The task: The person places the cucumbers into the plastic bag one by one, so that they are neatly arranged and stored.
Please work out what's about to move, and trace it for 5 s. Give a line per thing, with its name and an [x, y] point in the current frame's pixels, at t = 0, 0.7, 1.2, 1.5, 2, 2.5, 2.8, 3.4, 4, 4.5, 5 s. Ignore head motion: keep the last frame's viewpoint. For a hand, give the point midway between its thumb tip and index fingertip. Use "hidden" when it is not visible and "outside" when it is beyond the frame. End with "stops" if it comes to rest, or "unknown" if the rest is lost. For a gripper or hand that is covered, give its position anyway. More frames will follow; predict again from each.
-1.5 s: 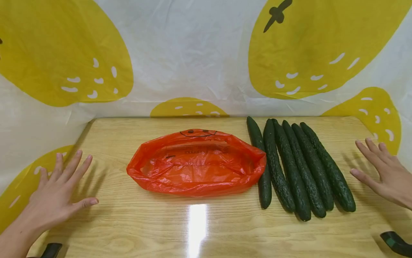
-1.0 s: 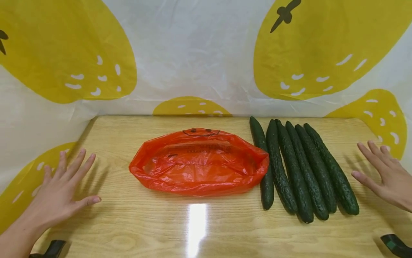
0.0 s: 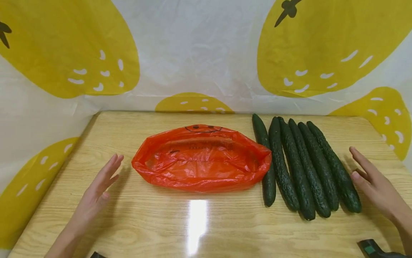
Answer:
left hand: [113, 172] [138, 169] [144, 170] [147, 171] [150, 172] [149, 161] [150, 163] [152, 166] stops
right hand: [359, 161] [349, 163] [344, 163] [342, 162] [341, 160] [340, 160] [341, 160] [340, 160] [339, 158] [344, 153] [342, 154]

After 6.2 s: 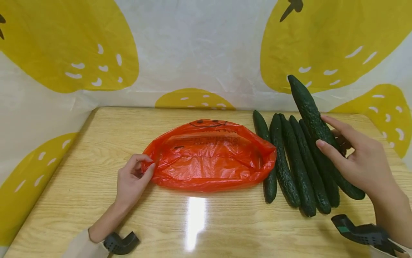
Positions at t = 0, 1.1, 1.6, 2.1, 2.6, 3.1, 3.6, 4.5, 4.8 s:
bumpy cucumber with pointed tip: [323, 139] [255, 124] [229, 123] [204, 133] [206, 144] [204, 154] [206, 161] [206, 171] [206, 174]
right hand: [327, 132] [259, 124] [234, 124] [213, 138] [212, 147] [212, 159] [214, 164] [214, 170] [216, 171]

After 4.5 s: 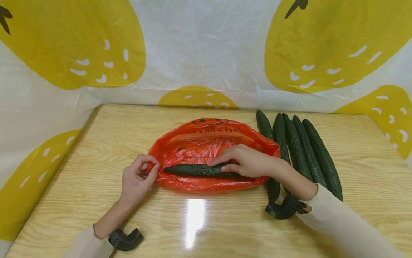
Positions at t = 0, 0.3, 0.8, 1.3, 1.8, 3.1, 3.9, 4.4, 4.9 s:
bumpy cucumber with pointed tip: [211, 171] [211, 173] [218, 177] stops
right hand: [219, 169] [221, 170] [221, 172] [224, 167] [258, 154] [350, 139] [348, 144] [339, 148] [333, 148]

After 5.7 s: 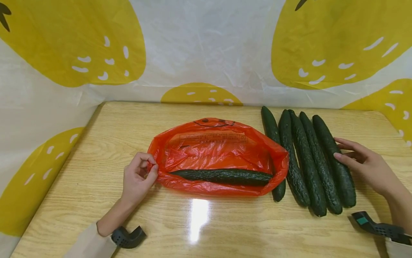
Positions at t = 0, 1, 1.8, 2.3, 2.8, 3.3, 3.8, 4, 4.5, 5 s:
smooth dark green cucumber: [337, 159] [336, 160] [337, 160] [337, 160] [339, 158] [341, 150] [343, 142] [342, 137] [330, 124] [310, 116]
right hand: [343, 147] [338, 147] [337, 146] [335, 146] [340, 145] [347, 138] [351, 130] [350, 126] [338, 116] [316, 109]

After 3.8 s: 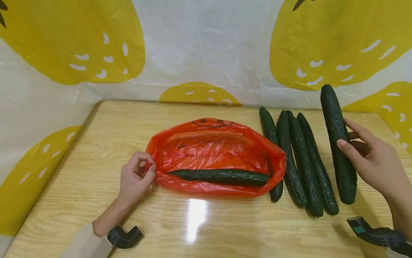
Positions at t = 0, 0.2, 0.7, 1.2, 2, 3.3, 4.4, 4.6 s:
smooth dark green cucumber: [341, 143] [340, 138] [327, 126] [307, 117] [254, 110] [227, 135] [217, 158] [217, 161]
right hand: [348, 131] [347, 127] [336, 117] [314, 111] [263, 109] [232, 135] [219, 161] [218, 163]

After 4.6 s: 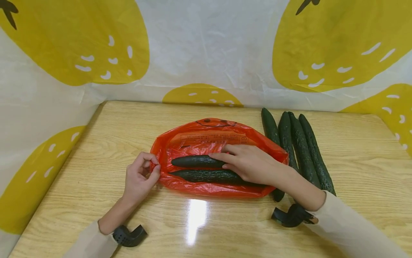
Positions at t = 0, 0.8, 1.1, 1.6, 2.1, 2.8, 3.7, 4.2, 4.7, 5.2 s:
right hand: [221, 163] [221, 163] [221, 164] [221, 165] [225, 164] [252, 153] [322, 135] [326, 142] [326, 144] [325, 145]

